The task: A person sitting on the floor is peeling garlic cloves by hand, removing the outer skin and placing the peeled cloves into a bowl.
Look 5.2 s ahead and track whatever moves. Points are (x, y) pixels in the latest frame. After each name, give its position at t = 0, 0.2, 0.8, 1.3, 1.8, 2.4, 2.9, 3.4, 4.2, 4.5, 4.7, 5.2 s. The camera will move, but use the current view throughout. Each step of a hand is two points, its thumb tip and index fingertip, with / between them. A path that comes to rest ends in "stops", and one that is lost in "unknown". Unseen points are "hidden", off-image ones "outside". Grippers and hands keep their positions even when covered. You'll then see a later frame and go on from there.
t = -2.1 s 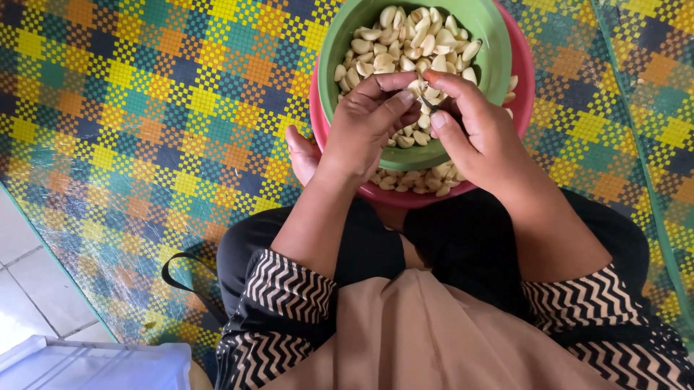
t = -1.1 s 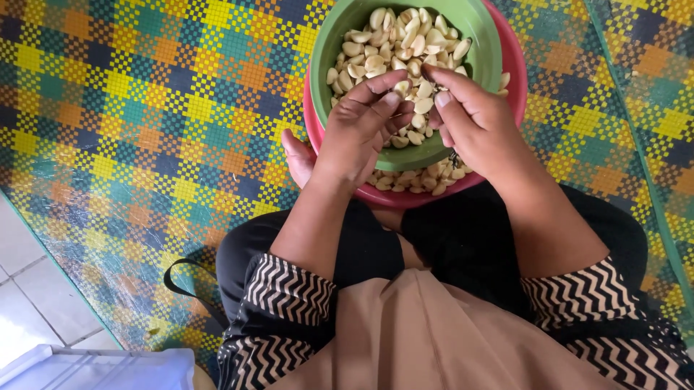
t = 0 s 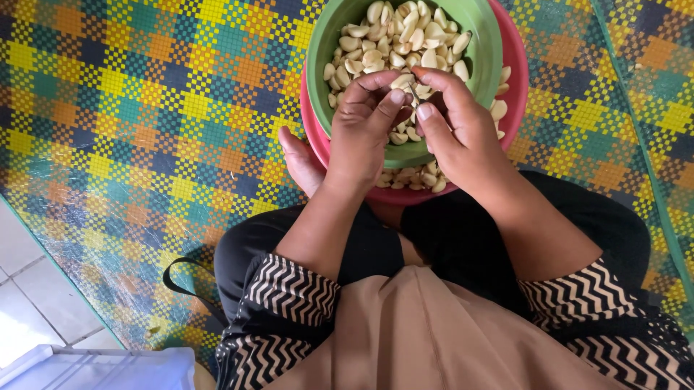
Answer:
small paring knife: (418, 99) (417, 99) (436, 95) (414, 101) (431, 93) (416, 102) (418, 105) (418, 106) (419, 108) (417, 109) (418, 105) (450, 79)
garlic clove: (402, 82) (403, 83) (400, 85) (401, 85) (408, 88) (397, 81) (404, 85) (405, 90) (403, 92) (400, 95) (401, 97) (393, 120)
left hand: (398, 95)/(393, 76) (400, 98)/(395, 78) (391, 93)/(395, 72) (404, 97)/(400, 75) (404, 98)/(407, 77) (398, 93)/(398, 77) (405, 99)/(402, 78) (404, 101)/(403, 82) (396, 95)/(407, 75) (392, 94)/(406, 82) (391, 96)/(405, 85) (399, 123)/(410, 108)
right hand: (422, 108)/(414, 73) (422, 108)/(415, 76) (441, 92)/(426, 85) (422, 110)/(416, 75) (435, 99)/(421, 87) (423, 114)/(414, 82) (426, 114)/(417, 86) (426, 116)/(417, 88) (426, 118)/(417, 81) (425, 120)/(415, 88) (429, 113)/(419, 90) (451, 89)/(446, 63)

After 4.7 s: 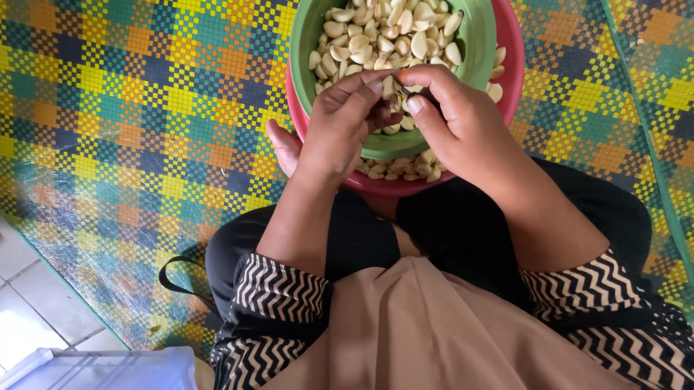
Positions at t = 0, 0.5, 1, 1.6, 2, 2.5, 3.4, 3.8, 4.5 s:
small paring knife: (406, 94) (440, 65) (446, 61) (418, 73) (418, 89) (405, 91) (433, 73) (412, 90) (409, 98)
garlic clove: (388, 86) (381, 111) hidden hidden hidden hidden hidden hidden hidden
left hand: (378, 85)/(392, 72) (388, 113)/(398, 97) (370, 118)/(361, 107) (383, 84)/(389, 54) (385, 86)/(388, 56) (394, 92)/(390, 63) (368, 80)/(371, 45) (388, 90)/(382, 49) (393, 98)/(395, 65)
right hand: (418, 102)/(407, 78) (441, 76)/(435, 47) (446, 71)/(441, 36) (428, 87)/(415, 53) (423, 97)/(410, 59) (414, 101)/(404, 68) (438, 81)/(427, 63) (419, 100)/(408, 58) (419, 109)/(408, 66)

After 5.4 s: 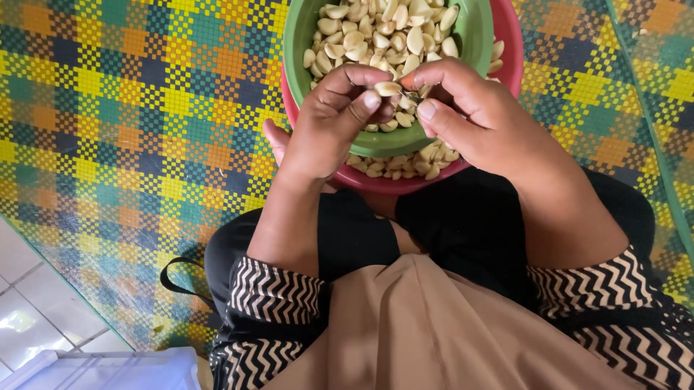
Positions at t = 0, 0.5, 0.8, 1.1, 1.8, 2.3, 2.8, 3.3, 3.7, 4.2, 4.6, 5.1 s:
small paring knife: (415, 97) (410, 90) (406, 96) (412, 97) (409, 93) (448, 60) (432, 71) (424, 58) (399, 81) (404, 80) (421, 71) (428, 58)
garlic clove: (387, 89) (393, 77) (390, 77) (392, 82) (389, 84) (398, 145) hidden hidden hidden hidden hidden hidden
garlic clove: hidden hidden hidden hidden hidden hidden hidden (381, 64) (382, 63) (385, 69) (391, 71) (401, 170)
left hand: (377, 94)/(387, 79) (396, 96)/(385, 57) (384, 89)/(388, 56) (381, 89)/(394, 57) (391, 95)/(397, 63) (396, 148)/(410, 126) (380, 101)/(365, 85) (371, 76)/(378, 50) (384, 75)/(379, 54) (390, 82)/(381, 61) (386, 81)/(387, 59) (408, 170)/(407, 165)
right hand: (427, 106)/(409, 87) (418, 101)/(408, 79) (415, 106)/(403, 71) (417, 106)/(405, 76) (421, 104)/(407, 80) (441, 74)/(426, 60) (437, 83)/(432, 61) (431, 71)/(422, 61) (407, 92)/(399, 49) (411, 92)/(401, 57) (427, 76)/(412, 66) (433, 71)/(423, 46)

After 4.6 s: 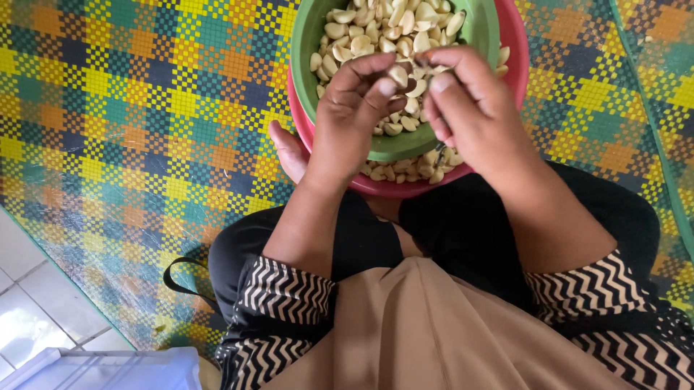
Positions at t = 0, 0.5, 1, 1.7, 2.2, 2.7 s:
small paring knife: (427, 76) (434, 63) (430, 69) (404, 89) (406, 91) (423, 83)
garlic clove: (398, 76) (406, 174) (401, 178) stops
left hand: (392, 86)/(394, 64) (413, 173)/(412, 169) (350, 126)/(362, 117) (393, 91)/(388, 62) (391, 91)/(385, 68) (398, 94)/(387, 71)
right hand: (434, 82)/(418, 71) (439, 76)/(430, 51) (436, 79)/(428, 54) (412, 101)/(404, 58) (414, 101)/(406, 66) (428, 93)/(411, 66)

